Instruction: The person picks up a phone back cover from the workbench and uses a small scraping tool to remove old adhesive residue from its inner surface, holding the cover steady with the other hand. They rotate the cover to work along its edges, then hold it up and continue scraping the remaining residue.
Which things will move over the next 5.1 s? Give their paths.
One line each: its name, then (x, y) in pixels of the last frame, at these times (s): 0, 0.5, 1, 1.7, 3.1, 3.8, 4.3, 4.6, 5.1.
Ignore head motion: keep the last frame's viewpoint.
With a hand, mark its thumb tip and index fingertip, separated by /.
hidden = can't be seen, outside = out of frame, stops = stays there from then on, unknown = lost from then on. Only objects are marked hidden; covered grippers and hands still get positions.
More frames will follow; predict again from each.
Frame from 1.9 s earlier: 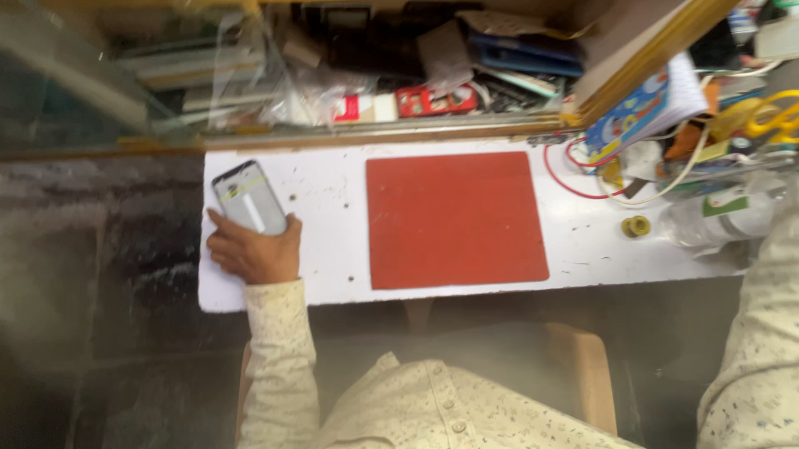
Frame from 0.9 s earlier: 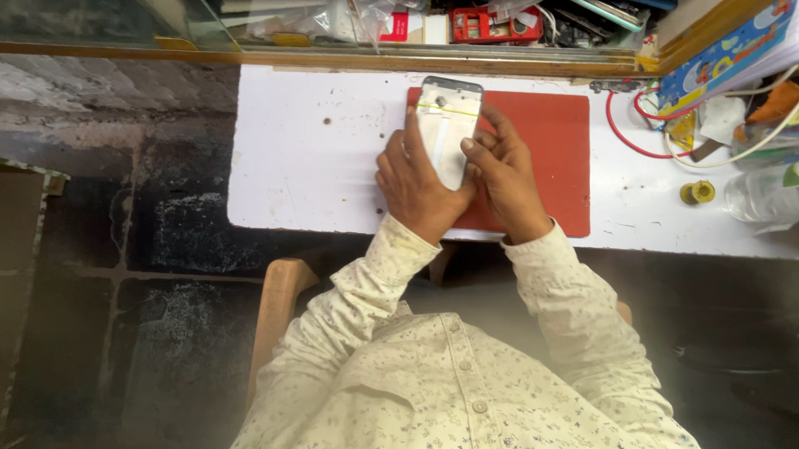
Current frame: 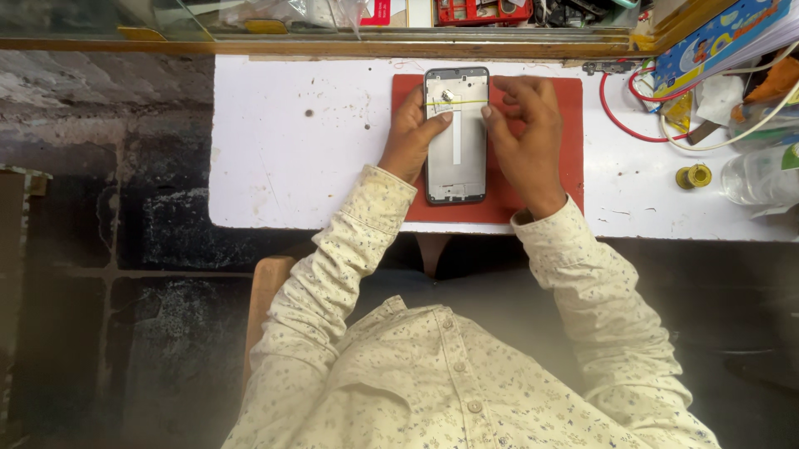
yellow rubber band: (459, 102) (442, 104) (444, 105) (463, 99) (465, 103) (446, 73) (459, 26) (550, 89) (537, 128)
small dark metal part: (447, 95) (451, 96) (452, 99) (625, 142) (617, 147) stops
left hand: (459, 105)/(458, 70) (463, 109)/(462, 70) (464, 110)/(464, 68) (463, 108)/(461, 73) (463, 93)/(464, 72) (474, 100)/(474, 72) (476, 98)/(474, 65) (477, 109)/(464, 56) (467, 124)/(436, 80)
right hand: (487, 104)/(493, 74) (457, 99)/(444, 79) (456, 100)/(455, 87) (621, 143)/(629, 137) (483, 91)/(491, 92) (441, 55)/(448, 49) (466, 14)/(465, 18) (562, 83)/(558, 85) (542, 127)/(540, 129)

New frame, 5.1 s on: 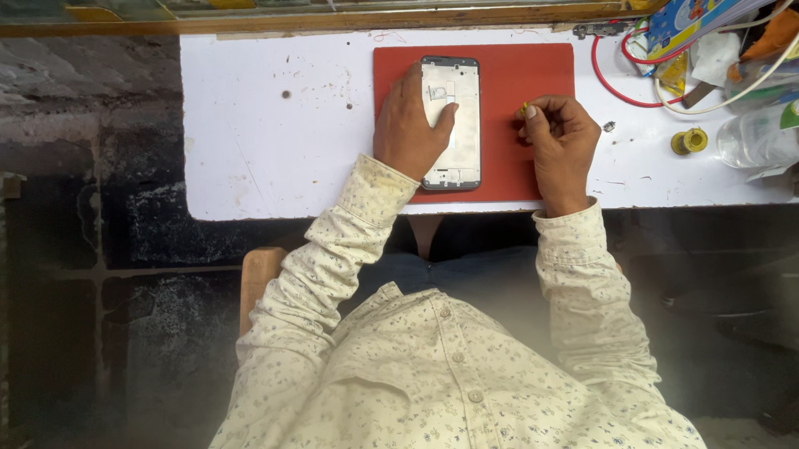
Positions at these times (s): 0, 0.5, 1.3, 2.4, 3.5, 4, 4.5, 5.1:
smartphone body: (451, 122) (449, 125) (449, 125) (449, 125) (449, 125) (455, 113) (499, 100) (492, 96)
yellow rubber band: (526, 109) (519, 112) hidden hidden (267, 66) stops
small chip in clear wrapper: (438, 92) (436, 93) (433, 94) (436, 96) (234, 69) stops
left hand: (453, 106)/(418, 59) (463, 119)/(446, 92) (276, 69)/(273, 69) (270, 49)/(278, 42) (236, 52)/(230, 49) (360, 100)/(346, 80) (481, 108)/(462, 77) (494, 122)/(465, 77)
right hand: (531, 107)/(529, 109) (517, 116)/(535, 105) (508, 124)/(523, 117) (440, 99)/(451, 92) (443, 161)/(476, 122) (437, 157)/(475, 102) (525, 133)/(498, 100) (511, 139)/(497, 101)

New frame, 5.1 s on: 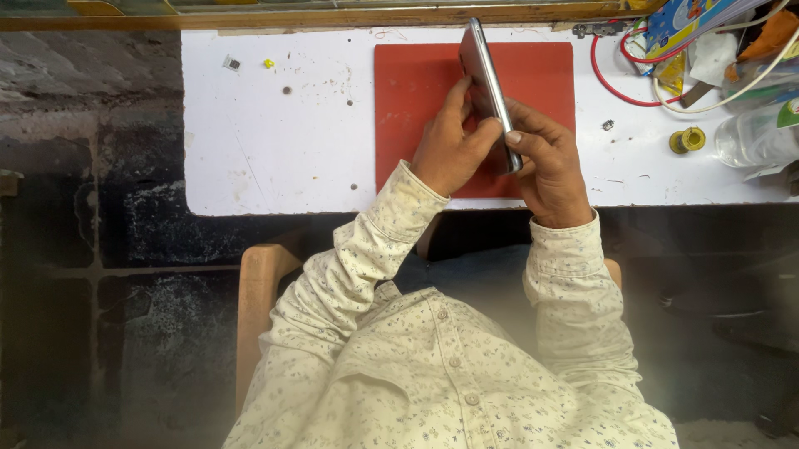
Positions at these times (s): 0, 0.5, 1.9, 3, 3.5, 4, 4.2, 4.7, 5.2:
smartphone body: (493, 96) (496, 96) (530, 91) (521, 101) (344, 102) (279, 85) (278, 80) (276, 80) (259, 112)
gray phone back cover: (478, 85) (472, 105) (441, 110) (350, 98) (144, 117) (144, 118) (150, 114) (187, 100) (213, 81)
small strip of tape: hidden hidden hidden (373, 46) (110, 39) (112, 39) (123, 32) (175, 17) hidden
left hand: (495, 121)/(466, 77) (481, 123)/(459, 69) (423, 101)/(414, 55) (333, 107)/(313, 61) (143, 151)/(81, 106) (137, 154)/(79, 107) (145, 149)/(87, 101) (191, 135)/(124, 82) (234, 106)/(175, 83)
right hand: (513, 139)/(499, 101) (518, 137)/(501, 99) (586, 114)/(529, 83) (557, 122)/(523, 95) (356, 132)/(360, 85) (279, 113)/(301, 65) (276, 116)/(314, 55) (265, 154)/(302, 75) (290, 143)/(282, 94)

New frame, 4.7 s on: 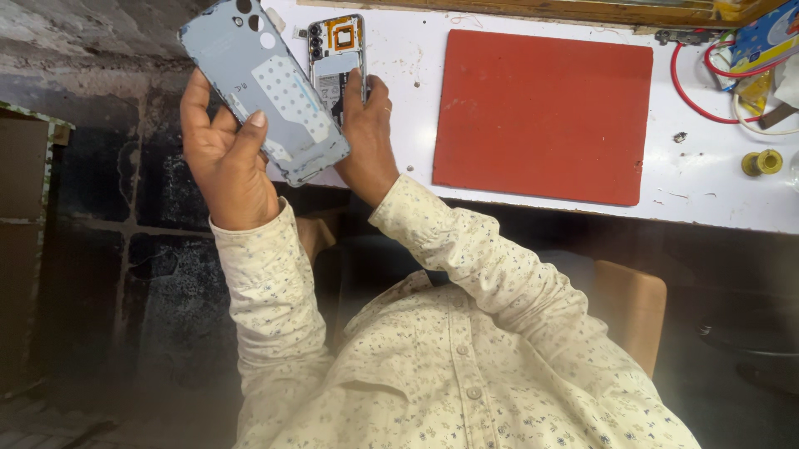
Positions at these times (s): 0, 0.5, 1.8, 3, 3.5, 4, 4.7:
smartphone body: (336, 75) (315, 103) stops
gray phone back cover: (263, 87) (288, 73) (508, 151) (520, 151) (520, 139) (500, 140) (503, 144)
small strip of tape: (275, 19) hidden (466, 122) hidden hidden (280, 141) (280, 141)
clear plastic water bottle: (773, 178) (773, 178) (773, 178) (773, 178) (773, 178) (773, 178) outside
left hand: (263, 119)/(213, 66) (303, 97)/(254, 71) (471, 106)/(461, 121) (258, 84)/(254, 82) (266, 143)/(264, 134) (397, 177)/(393, 152) (469, 175)/(468, 114)
right hand: (317, 141)/(360, 73) (342, 135)/(341, 89) (554, 159)/(560, 137) (561, 164)/(565, 160) (565, 158)/(577, 131) (555, 156)/(582, 130) outside

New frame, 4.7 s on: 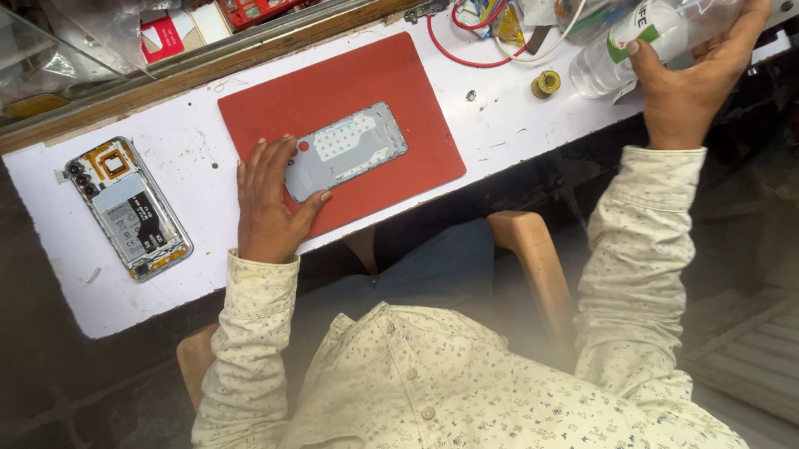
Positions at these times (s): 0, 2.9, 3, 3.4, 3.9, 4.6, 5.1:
gray phone back cover: (343, 152) (343, 152) (343, 152) (347, 152) (355, 165) (344, 166) (345, 168)
small metal scraping tool: hidden hidden hidden hidden hidden (403, 139) (353, 97)
clear plastic water bottle: (643, 40) (644, 58) stops
left hand: (331, 197)/(292, 141) (333, 198)/(294, 145) (334, 198)/(295, 145) (334, 198)/(297, 146) (356, 222)/(310, 166) (386, 230)/(352, 211) (384, 237)/(342, 166)

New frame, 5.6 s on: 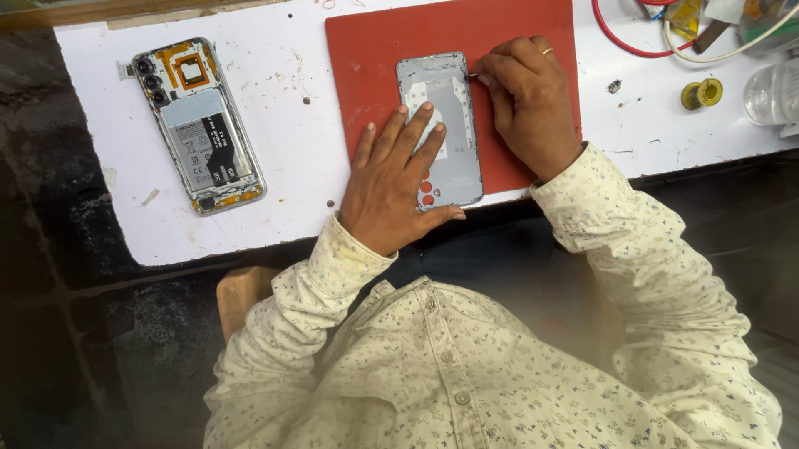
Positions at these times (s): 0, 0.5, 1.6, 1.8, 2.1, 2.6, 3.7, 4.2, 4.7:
small metal scraping tool: (474, 76) (479, 89) (479, 85) (479, 99) (477, 89) (480, 97) (483, 159) stops
right hand: (485, 69)/(480, 67) (494, 85)/(488, 83) (492, 85)/(488, 83) (493, 93)/(487, 91) (491, 88)/(484, 85) (496, 92)/(493, 89) (492, 158)/(491, 158) stops

